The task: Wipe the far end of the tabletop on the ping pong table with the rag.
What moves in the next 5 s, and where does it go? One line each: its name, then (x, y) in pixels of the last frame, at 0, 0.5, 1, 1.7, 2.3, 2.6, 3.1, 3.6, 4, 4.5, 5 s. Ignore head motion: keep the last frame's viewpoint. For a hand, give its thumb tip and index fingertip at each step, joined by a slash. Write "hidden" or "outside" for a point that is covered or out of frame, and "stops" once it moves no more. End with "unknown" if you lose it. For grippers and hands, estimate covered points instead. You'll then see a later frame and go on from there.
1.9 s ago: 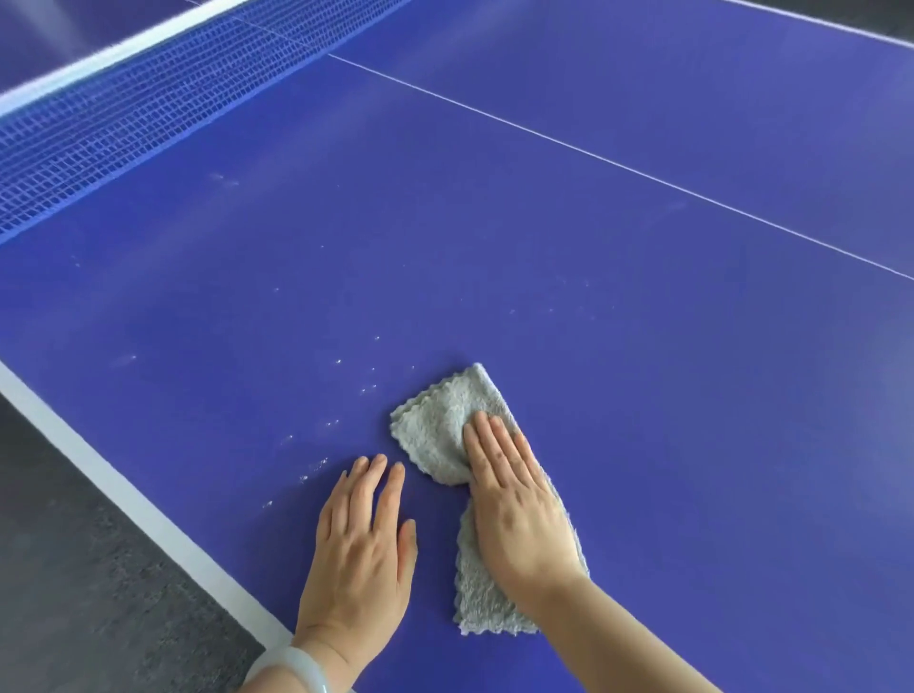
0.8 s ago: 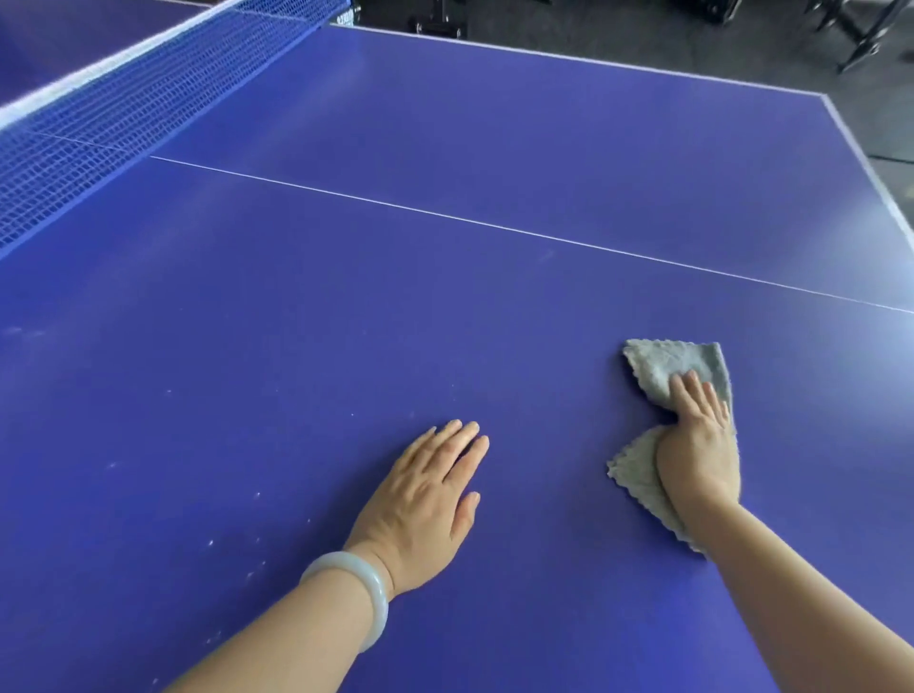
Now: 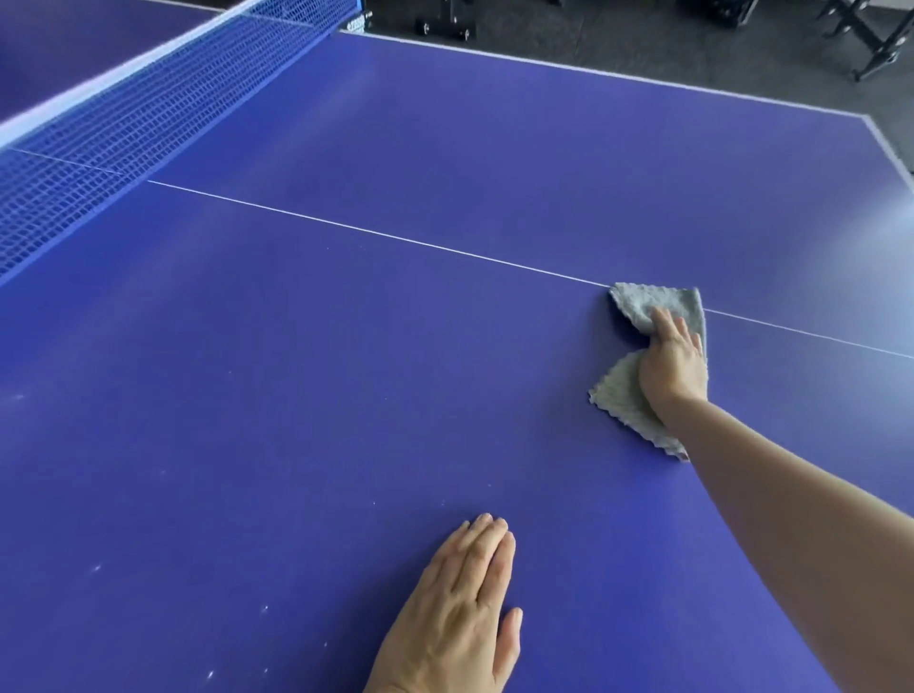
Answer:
grey cleaning rag: (657, 363) (594, 387) (581, 467) (651, 531) (557, 574) (655, 539) (731, 616) (549, 648) (404, 639) (434, 637) outside
left hand: (511, 620)/(500, 548) (513, 615)/(500, 541) (501, 594)/(475, 545) (493, 634)/(469, 573) outside/(462, 641) outside/(461, 639) outside/(454, 655) outside outside outside outside
right hand: (666, 346)/(658, 308) (586, 375)/(553, 354) (596, 458)/(542, 425) (654, 522)/(617, 466) (569, 563)/(498, 543) (623, 529)/(624, 473) (716, 603)/(711, 540) (515, 630)/(526, 557) (375, 617)/(385, 544) (410, 614)/(407, 548) outside/(535, 659)

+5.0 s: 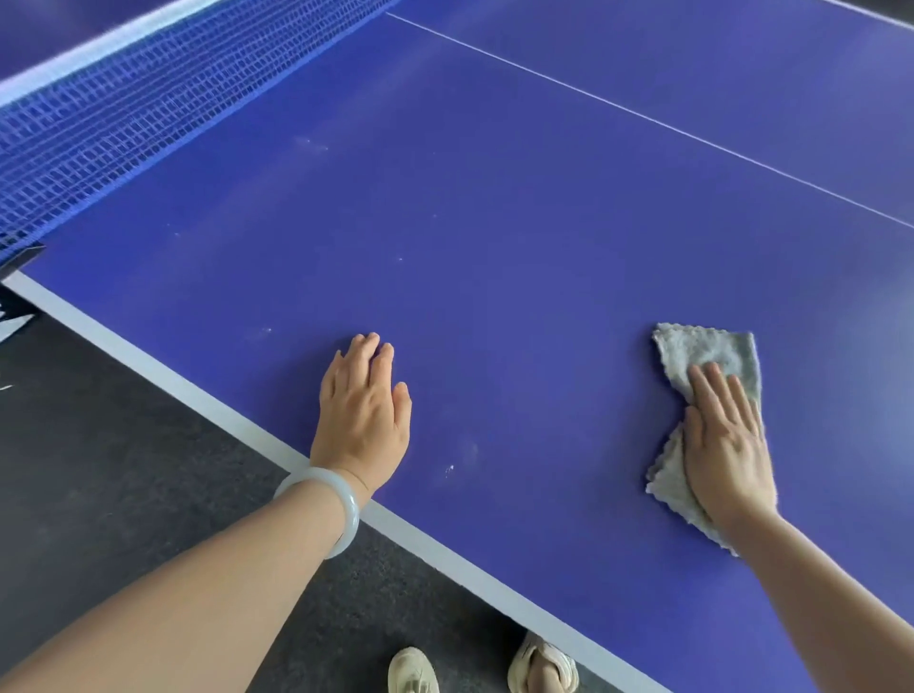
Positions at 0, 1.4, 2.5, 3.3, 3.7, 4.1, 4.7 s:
grey cleaning rag: (707, 429) (817, 554) (527, 453) (371, 401) (373, 418) (284, 354) (308, 416)
left hand: (394, 385)/(381, 351) (389, 379)/(380, 350) (355, 378)/(353, 346) (407, 382)/(391, 332) (420, 404)/(397, 357) (318, 333)/(288, 295) (345, 382)/(299, 358)
right hand: (698, 411)/(701, 371) (807, 524)/(828, 492) (505, 433)/(532, 384) (456, 309)/(465, 272) (453, 310)/(465, 268) (440, 319)/(463, 272) (386, 355)/(360, 310)

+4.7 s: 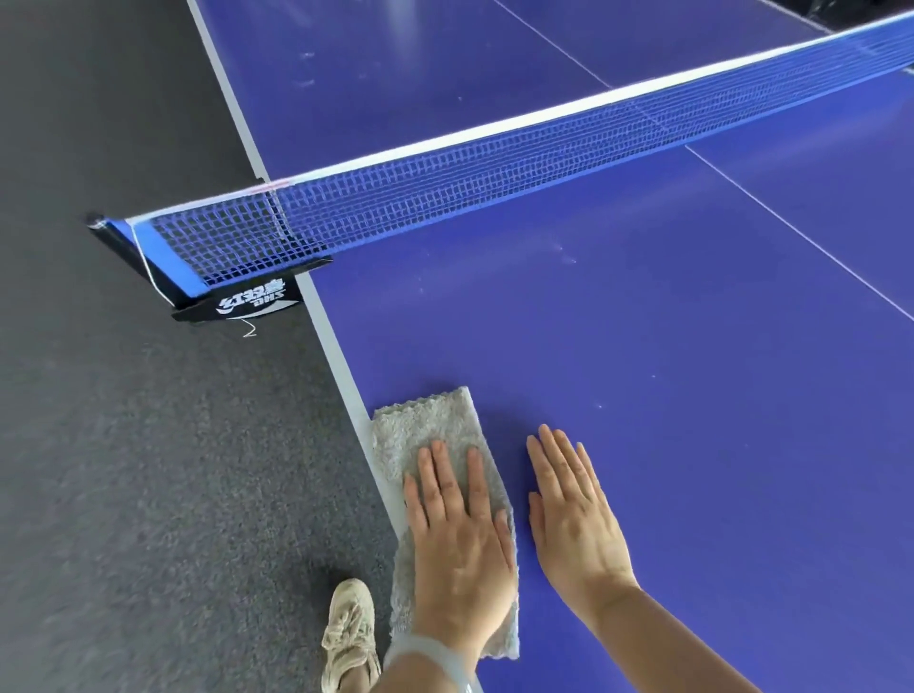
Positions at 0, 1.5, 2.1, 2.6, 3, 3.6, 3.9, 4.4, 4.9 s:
grey cleaning rag: (446, 517) (408, 487) (448, 515) (364, 325) (443, 410) (426, 362) (446, 291) (481, 310) (462, 371)
left hand: (494, 509)/(463, 456) (454, 486)/(435, 429) (497, 522)/(482, 456) (402, 319)/(386, 284) (400, 344)/(399, 312) (361, 289)/(352, 258) (360, 286)/(353, 255) (363, 290)/(353, 260) (361, 293)/(353, 267)
right hand: (540, 497)/(538, 441) (485, 452)/(506, 411) (503, 442)/(507, 400) (496, 443)/(506, 403) (494, 441)/(502, 406) (388, 311)/(398, 282) (418, 248)/(412, 219) (462, 275)/(464, 246) (461, 335)/(468, 301)

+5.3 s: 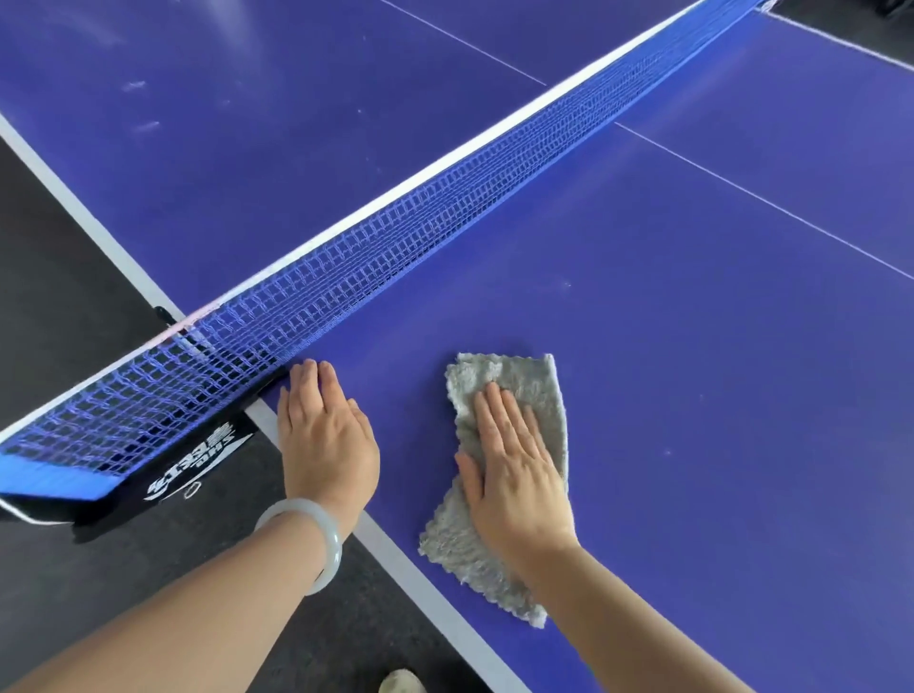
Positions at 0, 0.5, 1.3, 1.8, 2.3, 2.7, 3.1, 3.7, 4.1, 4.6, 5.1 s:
grey cleaning rag: (503, 483) (603, 457) (514, 370) (509, 352) (587, 262) (499, 388) (508, 413) (696, 452) (643, 467) (774, 412) (741, 389)
left hand: (344, 408)/(317, 377) (414, 384)/(403, 346) (440, 332)/(427, 301) (439, 334)/(429, 310) (442, 327)/(425, 297) (430, 335)/(422, 299) (437, 331)/(425, 300) (434, 341)/(426, 311) (551, 320)/(550, 287) (589, 323)/(577, 287) (586, 320)/(577, 287)
right hand: (465, 447)/(482, 393) (575, 419)/(597, 374) (500, 354)/(473, 312) (505, 337)/(467, 299) (582, 241)/(567, 214) (479, 367)/(472, 329) (487, 383)/(503, 341) (669, 422)/(685, 377) (637, 441)/(627, 394) (776, 387)/(791, 349) (747, 367)/(756, 327)

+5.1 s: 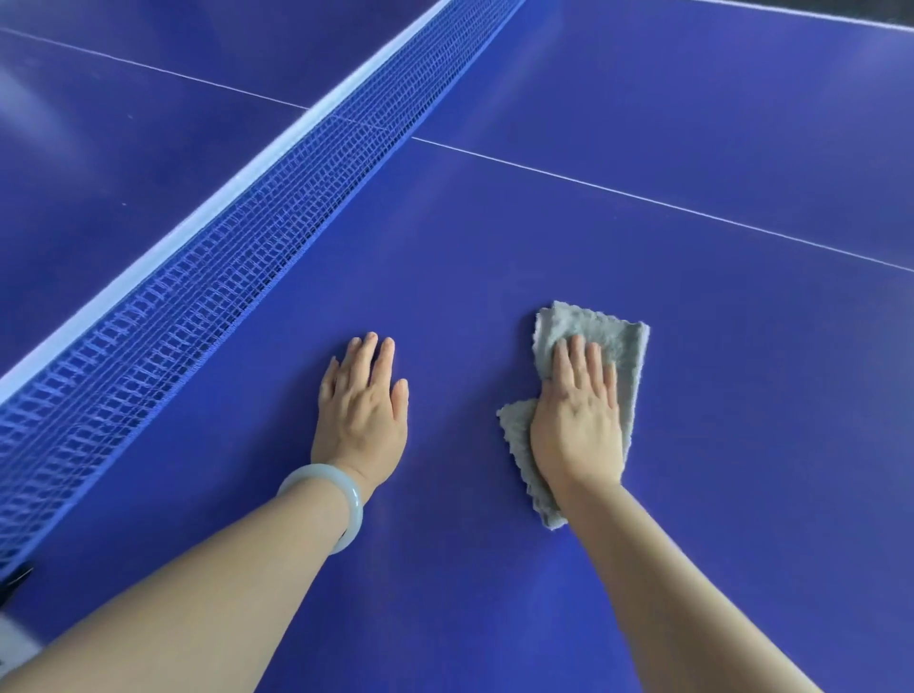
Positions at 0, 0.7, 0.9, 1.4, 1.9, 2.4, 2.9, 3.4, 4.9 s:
grey cleaning rag: (574, 407) (449, 424) (455, 398) (416, 384) (393, 279) (385, 244) (444, 268) (448, 258) (579, 341)
left hand: (394, 380)/(382, 342) (379, 378)/(380, 340) (387, 393)/(387, 352) (311, 295)/(301, 271) (315, 309)/(307, 277) (315, 307)/(307, 280) (319, 314)/(309, 284) (385, 247)/(380, 215) (384, 255)/(380, 226)
right hand: (568, 385)/(571, 334) (422, 405)/(405, 367) (442, 375)/(427, 334) (399, 369)/(390, 333) (380, 256)/(376, 223) (372, 222)/(366, 197) (438, 245)/(432, 219) (439, 233)/(435, 205) (578, 317)/(579, 286)

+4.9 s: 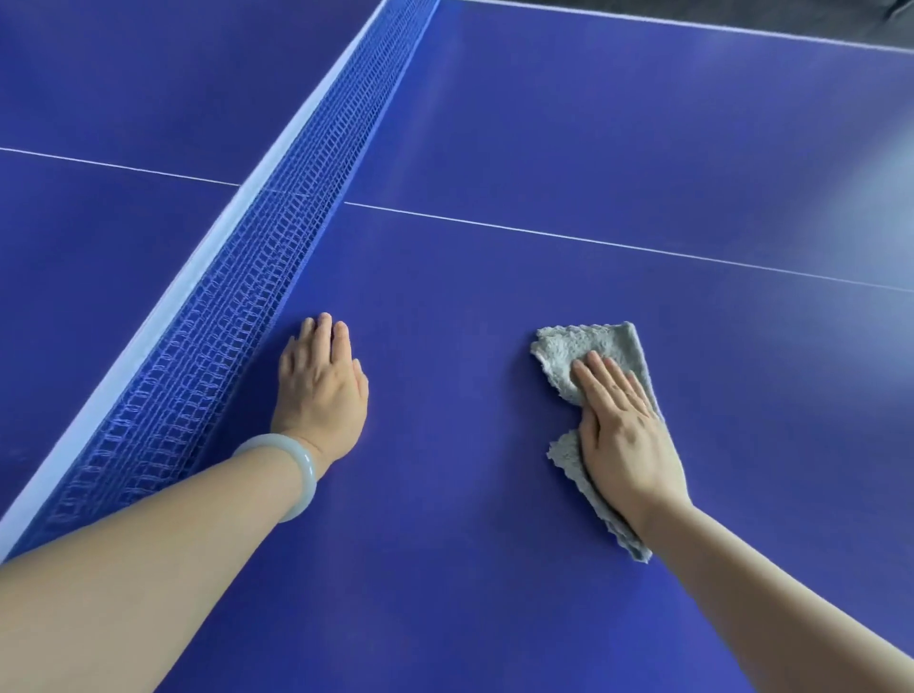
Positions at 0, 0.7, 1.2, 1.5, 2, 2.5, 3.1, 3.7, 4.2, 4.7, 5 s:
grey cleaning rag: (600, 432) (617, 356) (732, 311) (577, 346) (656, 372) (863, 461) outside (903, 628) outside outside outside
left hand: (349, 366)/(333, 328) (516, 395)/(507, 355) (515, 392)/(505, 357) (506, 399)/(501, 357) (511, 394)/(502, 354) (511, 389)/(504, 353) (493, 406)/(503, 362) (801, 554)/(768, 480) (795, 556)/(757, 489) (795, 553)/(759, 486) (788, 552)/(751, 486)
right hand: (593, 405)/(584, 366) (614, 324)/(608, 287) (730, 298)/(729, 266) (578, 322)/(576, 281) (657, 359)/(679, 315) (859, 445)/(877, 410) outside (886, 601)/(854, 541) outside/(870, 590) (898, 668)/(850, 600) outside

